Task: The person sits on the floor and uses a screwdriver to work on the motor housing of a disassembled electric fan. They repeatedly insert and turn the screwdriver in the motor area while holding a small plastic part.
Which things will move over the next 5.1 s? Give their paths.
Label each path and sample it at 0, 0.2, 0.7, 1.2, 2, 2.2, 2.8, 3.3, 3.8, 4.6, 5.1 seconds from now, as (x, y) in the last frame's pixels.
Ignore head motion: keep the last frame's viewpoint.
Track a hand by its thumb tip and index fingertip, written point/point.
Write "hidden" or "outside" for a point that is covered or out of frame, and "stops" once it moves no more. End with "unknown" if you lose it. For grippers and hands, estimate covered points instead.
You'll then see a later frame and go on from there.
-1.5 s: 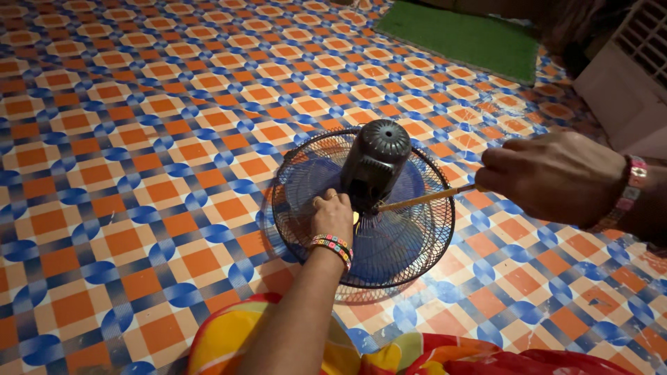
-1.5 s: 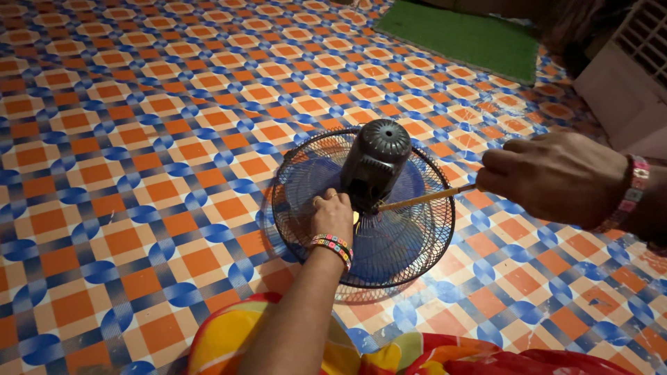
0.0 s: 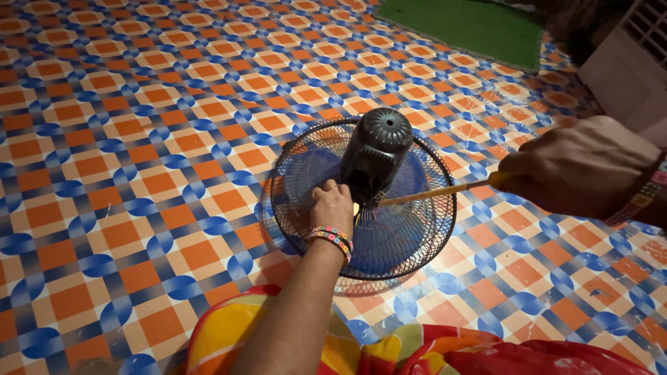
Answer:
long yellow-handled screwdriver: (453, 190) (456, 188) (454, 189) (456, 198) (450, 204) (453, 196) (453, 199) (451, 203) (450, 207) (436, 212) (425, 196)
small cream plastic part: (354, 209) (355, 210) (356, 210) (356, 210) (355, 209) (356, 210) (352, 210) (353, 211) (354, 211) (352, 209) (332, 205)
left hand: (338, 206)/(334, 189) (338, 206)/(334, 190) (338, 204)/(334, 189) (339, 202)/(336, 189) (338, 201)/(337, 192) (337, 200)/(335, 191) (337, 204)/(333, 191) (337, 204)/(334, 194) (337, 203)/(335, 194) (336, 200)/(334, 193) (287, 181)/(299, 190)
right hand: (506, 192)/(508, 185) (512, 192)/(518, 184) (507, 191)/(508, 184) (516, 210)/(507, 189) (516, 208)/(487, 188) (510, 206)/(513, 196) (496, 212)/(495, 197) (513, 214)/(498, 194) (514, 226)/(492, 204) (496, 234)/(479, 218) (463, 177)/(453, 175)

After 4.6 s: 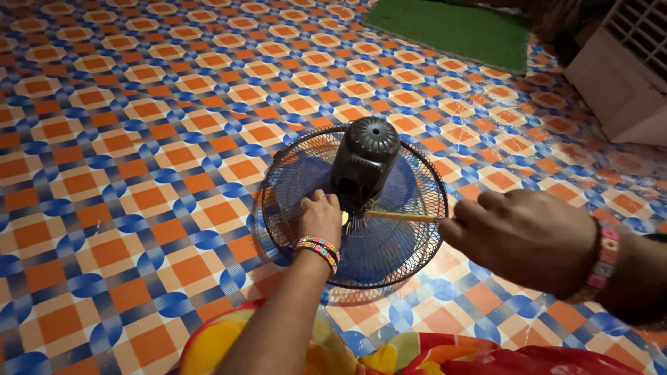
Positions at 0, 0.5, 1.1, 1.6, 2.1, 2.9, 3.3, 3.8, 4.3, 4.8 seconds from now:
long yellow-handled screwdriver: (422, 219) (409, 204) (411, 196) (409, 189) (411, 195) (411, 191) (409, 193) (409, 187) stops
small cream plastic part: (344, 218) (325, 215) (329, 218) (333, 221) (326, 210) (329, 213) (326, 207) (333, 216) (341, 225) (338, 219)
left hand: (327, 210)/(325, 203) (279, 192)/(291, 201) (293, 216)/(307, 221) (334, 228)/(320, 230) (317, 194)/(297, 190) (323, 201)/(296, 192) (326, 192)/(306, 188) (338, 224)/(320, 219) (343, 227)/(329, 227) (337, 206)/(314, 200)
right hand: (480, 238)/(463, 223) (443, 185)/(434, 182) (446, 178)/(439, 170) (445, 166)/(436, 161) (447, 179)/(444, 173) (455, 173)/(439, 166) (451, 177)/(424, 169) (448, 171)/(441, 165) (450, 160)/(454, 148) (449, 162)/(446, 150)

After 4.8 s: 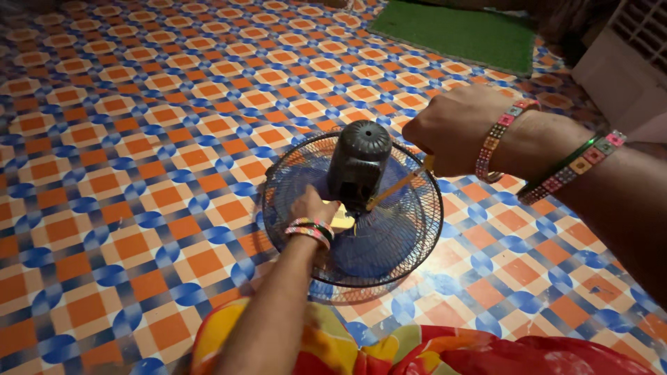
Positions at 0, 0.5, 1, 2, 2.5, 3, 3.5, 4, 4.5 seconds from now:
small cream plastic part: (340, 217) (346, 220) (342, 224) (351, 223) (347, 224) (333, 219) (335, 223) (328, 223) (328, 223)
left hand: (339, 204)/(316, 198) (359, 241)/(329, 216) (347, 243)/(328, 218) (357, 260)/(336, 237) (348, 243)/(332, 206) (318, 208)/(319, 207) (337, 218)/(334, 215) (329, 221)/(326, 216) (334, 223)/(322, 213)
right hand: (440, 158)/(437, 147) (427, 148)/(423, 142) (431, 150)/(426, 143) (433, 156)/(420, 147) (435, 148)/(429, 145) stops

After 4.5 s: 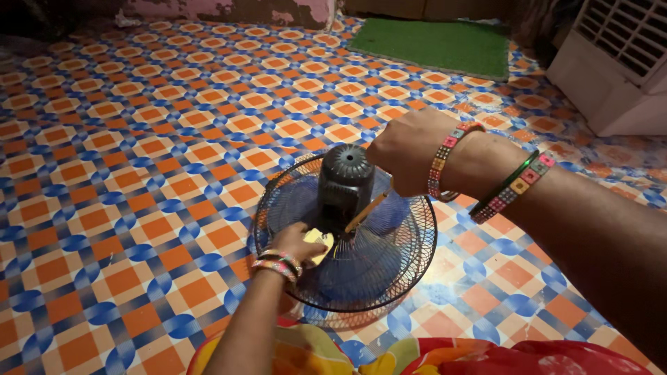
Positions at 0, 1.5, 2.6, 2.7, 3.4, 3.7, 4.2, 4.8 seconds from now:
long yellow-handled screwdriver: (375, 202) (376, 201) (369, 192) (367, 191) (374, 193) (379, 199) (380, 209) (438, 214)
small cream plastic part: (320, 245) (355, 233) (345, 245) (343, 248) (341, 239) (345, 240) (348, 240) (334, 236)
black fan head with blue blades: (346, 230) (349, 222) (355, 221) (358, 223) (347, 224) (345, 227) stops
left hand: (325, 245)/(313, 235) (365, 237)/(336, 243) (333, 224)/(326, 234) (328, 225)/(323, 233) (326, 226)/(319, 234) (349, 232)/(320, 232) (371, 250)/(321, 236) (337, 255)/(325, 229)
right hand: (412, 171)/(405, 170) (396, 174)/(387, 169) (396, 155)/(388, 153) (394, 152)/(384, 151) (399, 167)/(391, 159) (407, 172)/(392, 166) (411, 181)/(399, 177) (480, 195)/(491, 186)

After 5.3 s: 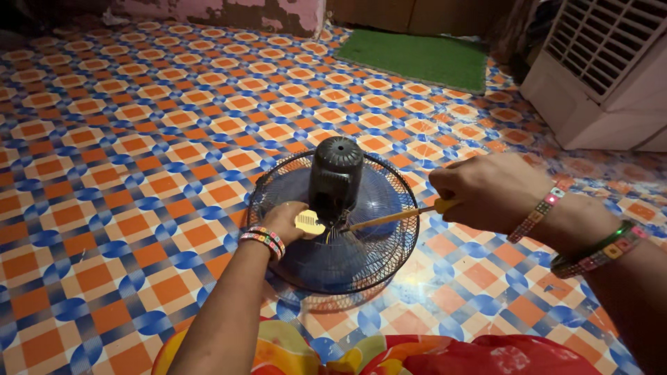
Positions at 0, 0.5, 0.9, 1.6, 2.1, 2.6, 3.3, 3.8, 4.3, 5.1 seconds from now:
long yellow-handled screwdriver: (411, 213) (406, 213) (397, 211) (397, 215) (384, 208) (391, 208) stops
small cream plastic part: (310, 223) (311, 226) (311, 227) (311, 227) (311, 228) (320, 231) stops
right hand: (438, 211)/(447, 199) (437, 215)/(432, 203) (428, 212)/(423, 199) (423, 212)/(430, 207) (409, 196)/(415, 193) (433, 203)/(429, 197) (430, 208)/(422, 197) (430, 199)/(422, 192) (427, 203)/(422, 195) (429, 211)/(432, 203)

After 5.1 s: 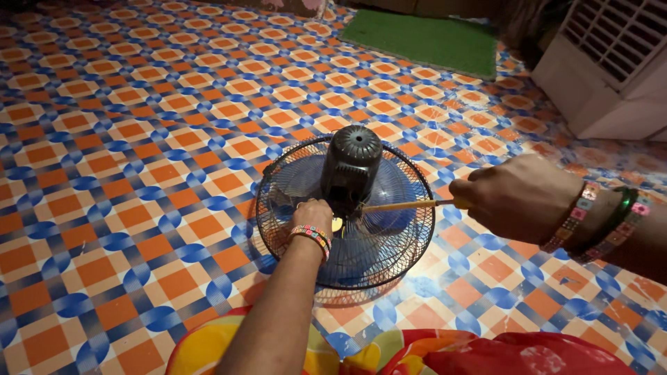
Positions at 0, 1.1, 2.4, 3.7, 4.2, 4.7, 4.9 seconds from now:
long yellow-handled screwdriver: (423, 204) (423, 205) (422, 200) (425, 196) (420, 192) (402, 185) (390, 179)
left hand: (322, 221)/(319, 209) (322, 220)/(319, 209) (324, 226)/(318, 210) (323, 226)/(320, 212) (322, 226)/(320, 211) (325, 225)/(319, 208) (334, 228)/(320, 205)
right hand: (463, 207)/(465, 198) (462, 211)/(463, 198) (464, 207)/(465, 190) (465, 186)/(470, 182) (457, 188)/(461, 177) (434, 182)/(438, 167) (429, 154)/(435, 155)

